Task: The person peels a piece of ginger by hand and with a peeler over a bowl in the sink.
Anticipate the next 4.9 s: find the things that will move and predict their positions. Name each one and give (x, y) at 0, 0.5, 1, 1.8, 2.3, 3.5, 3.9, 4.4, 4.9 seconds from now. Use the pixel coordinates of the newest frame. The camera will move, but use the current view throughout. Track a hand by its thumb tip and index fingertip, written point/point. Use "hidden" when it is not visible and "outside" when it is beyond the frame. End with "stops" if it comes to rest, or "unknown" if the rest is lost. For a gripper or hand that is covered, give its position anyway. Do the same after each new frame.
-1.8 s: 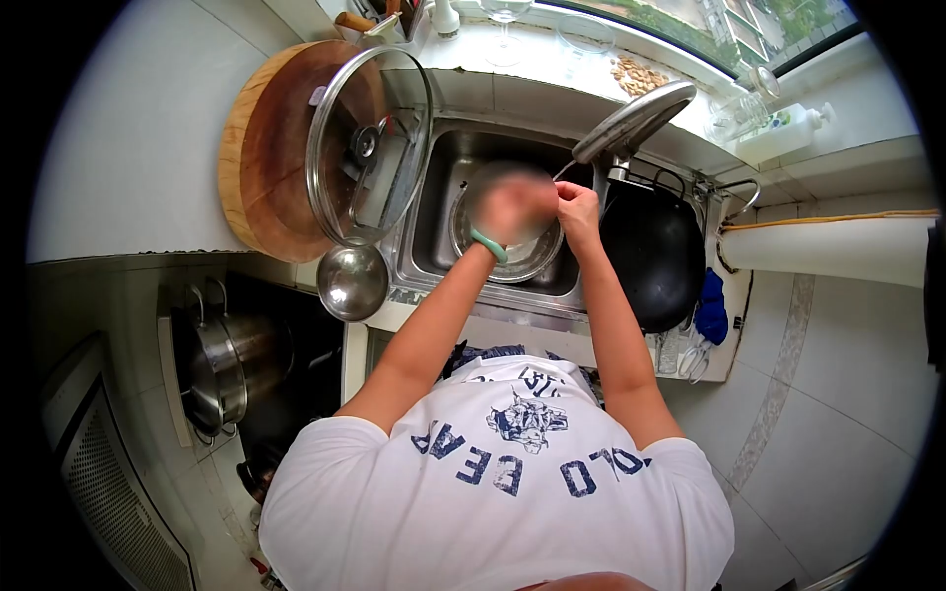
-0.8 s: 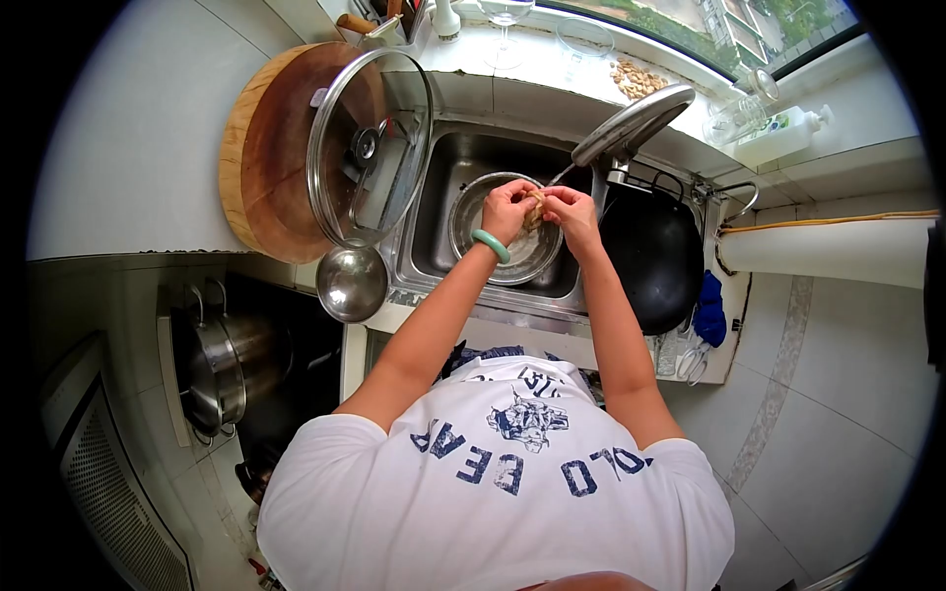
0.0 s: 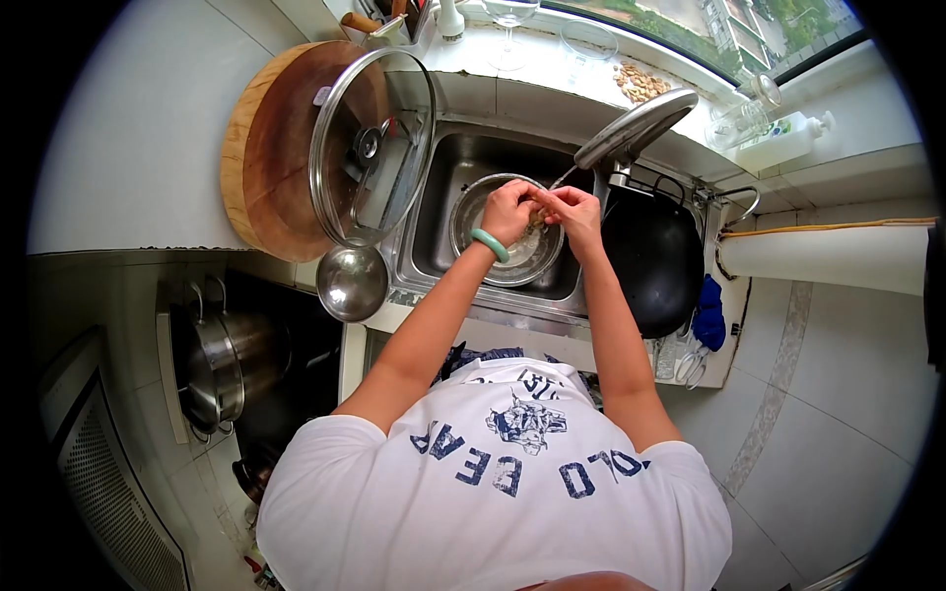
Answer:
flat knobbly piece of ginger: (537, 214) (539, 205) (537, 192) (526, 199) (527, 199) (533, 199) (533, 201) (534, 204) (536, 210)
left hand: (535, 202)/(537, 196) (538, 199)/(537, 181) (539, 193)/(532, 175) (535, 206)/(531, 193) (535, 203)/(535, 190) (534, 200)/(534, 195) (528, 199)/(528, 197) (530, 200)/(530, 200) (534, 201)/(537, 201)

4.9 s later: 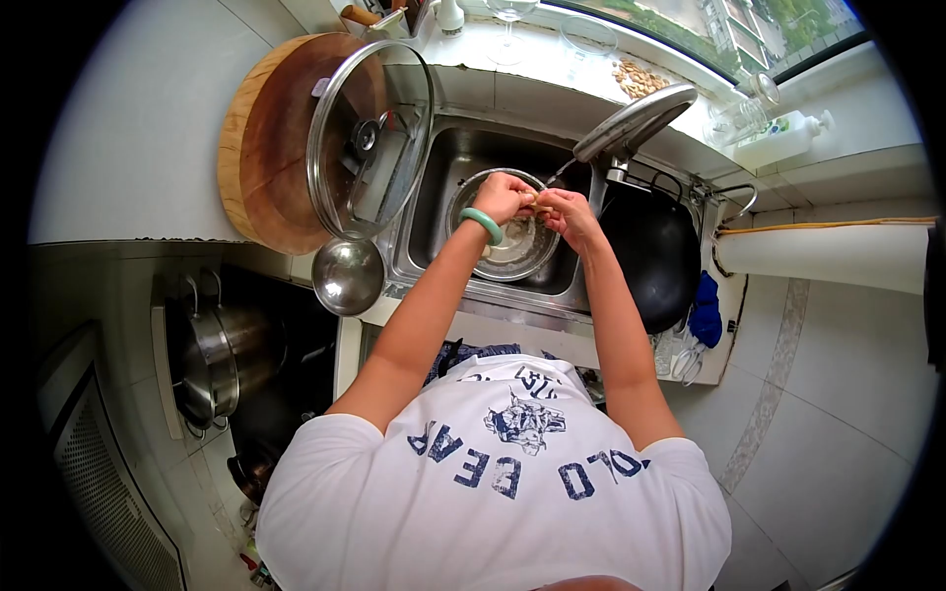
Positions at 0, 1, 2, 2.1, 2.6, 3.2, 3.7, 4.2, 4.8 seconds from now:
flat knobbly piece of ginger: (534, 204) (530, 201) (533, 195) (530, 199) (533, 204) (530, 196) (530, 194) (532, 193) (542, 186)
left hand: (531, 195)/(535, 195) (520, 189)/(526, 190) (527, 209)/(525, 190) (531, 213)/(529, 195) (528, 210)/(528, 192) (533, 199)/(536, 187) (530, 197)/(531, 187) (522, 184)/(525, 177) (506, 188)/(515, 184)

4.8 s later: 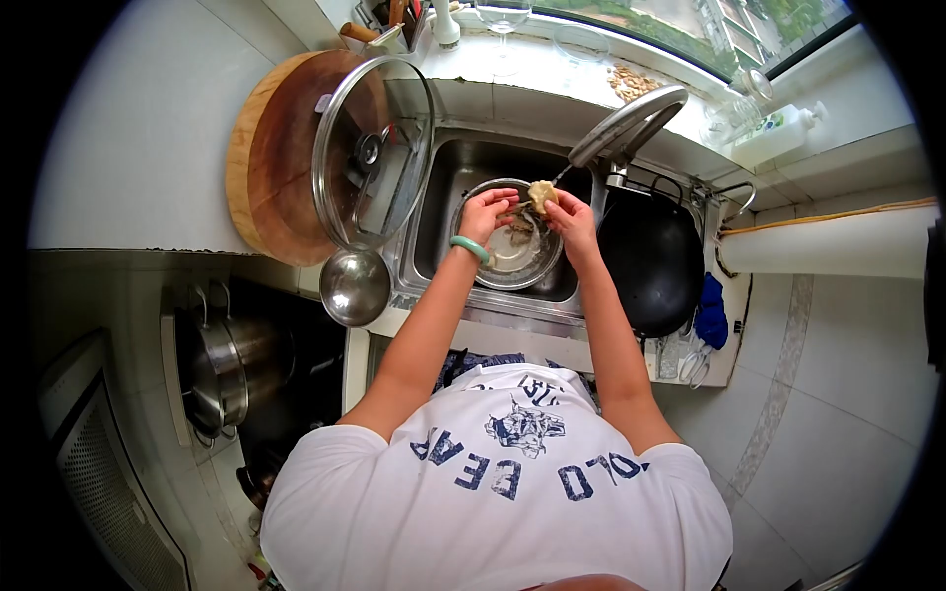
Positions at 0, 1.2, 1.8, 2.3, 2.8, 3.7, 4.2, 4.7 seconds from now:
flat knobbly piece of ginger: (541, 194) hidden (507, 201) (497, 210) (487, 208) (364, 284) stops
rounded piece of ginger: hidden hidden hidden (488, 257) (488, 257) (481, 255) (504, 230) (522, 227)
left hand: (506, 197)/(515, 193) (520, 210)/(516, 206) (516, 201)/(518, 194) (491, 198)/(500, 184) (492, 217)/(487, 191) (360, 287)/(355, 277) (497, 229)/(494, 228) (522, 222)/(520, 219)
right hand: (546, 203)/(542, 192) (529, 216)/(528, 214) (540, 208)/(542, 206) (529, 212)/(532, 204) (544, 224)/(544, 218) (488, 255)/(488, 248) (502, 233)/(507, 225) (525, 214)/(528, 216)

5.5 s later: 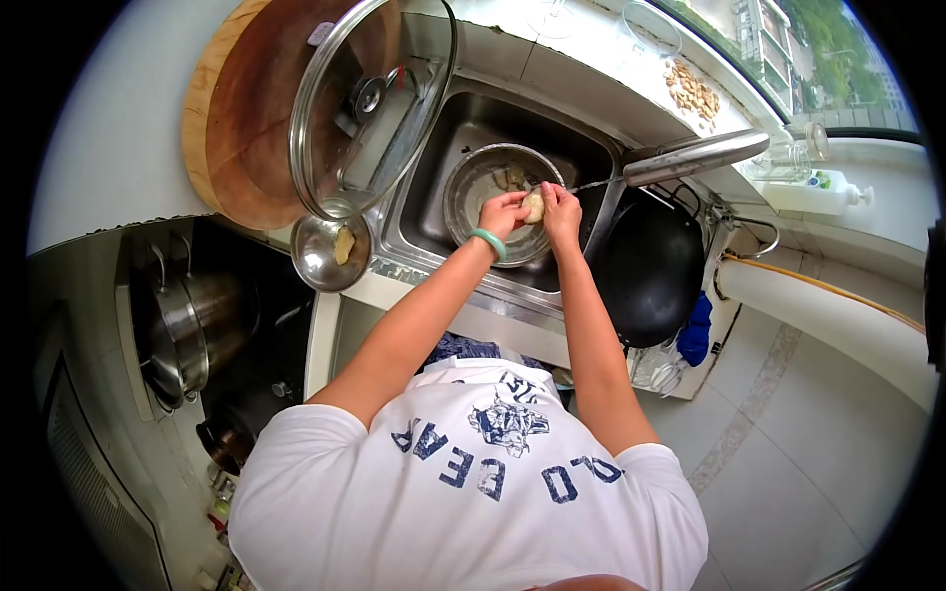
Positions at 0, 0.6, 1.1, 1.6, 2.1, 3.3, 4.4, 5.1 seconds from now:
rounded piece of ginger: (532, 207) (525, 209) (537, 203) (527, 205) (521, 206) (535, 208) (537, 211) (517, 195)
left hand: (526, 205)/(528, 194) (520, 200)/(524, 191) (528, 214)/(530, 195) (532, 220)/(527, 193) (528, 219)/(527, 191) (537, 199)/(537, 196) (543, 201)/(551, 195) (513, 189)/(515, 178)
right hand: (544, 187)/(544, 191) (533, 191)/(529, 191) (528, 199)/(531, 191) (532, 199)/(538, 191) (539, 198)/(540, 191) (552, 218)/(558, 218) outside outside

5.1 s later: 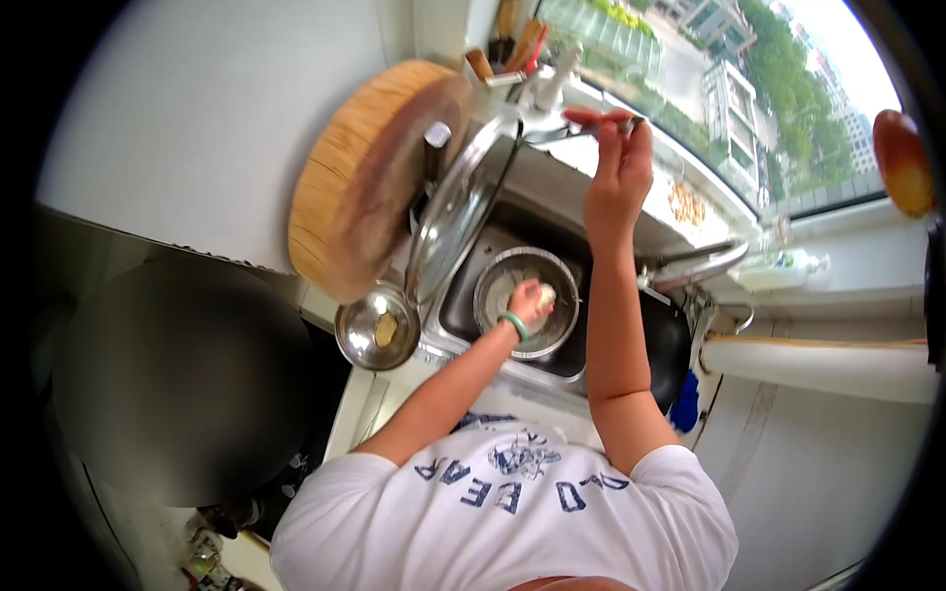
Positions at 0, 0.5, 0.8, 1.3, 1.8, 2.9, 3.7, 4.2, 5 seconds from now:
rounded piece of ginger: (545, 295) (555, 290) (557, 299) stops
metal peeler: (576, 130) (561, 307) (562, 299) (559, 296) (561, 296) (558, 305) (560, 302) (561, 302) (575, 295)
left hand: (539, 290)/(539, 281) (550, 292)/(555, 277) (553, 298)/(558, 286) (554, 300)/(560, 286) (551, 304)/(557, 289) (557, 307)/(560, 290) (565, 309)/(558, 282) (566, 310)/(555, 283) (555, 303)/(562, 280)
right hand: (610, 123)/(604, 120) (568, 320)/(571, 312) (575, 307)/(581, 297) (577, 303)/(577, 292) (578, 306)/(579, 295) (574, 313)/(576, 303) (577, 316)/(580, 303) (581, 315)/(584, 304) (573, 302)/(571, 302)

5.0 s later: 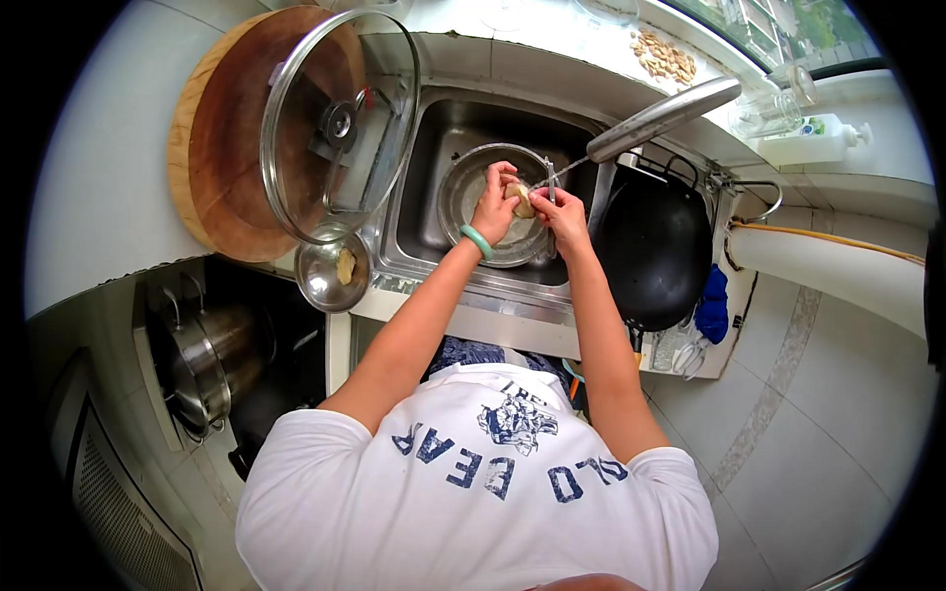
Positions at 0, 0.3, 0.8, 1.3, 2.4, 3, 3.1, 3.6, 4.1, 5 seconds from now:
metal peeler: (551, 186) (542, 184) (545, 179) (539, 191) (532, 194) (531, 196) (538, 189) (534, 195) (529, 198) hidden

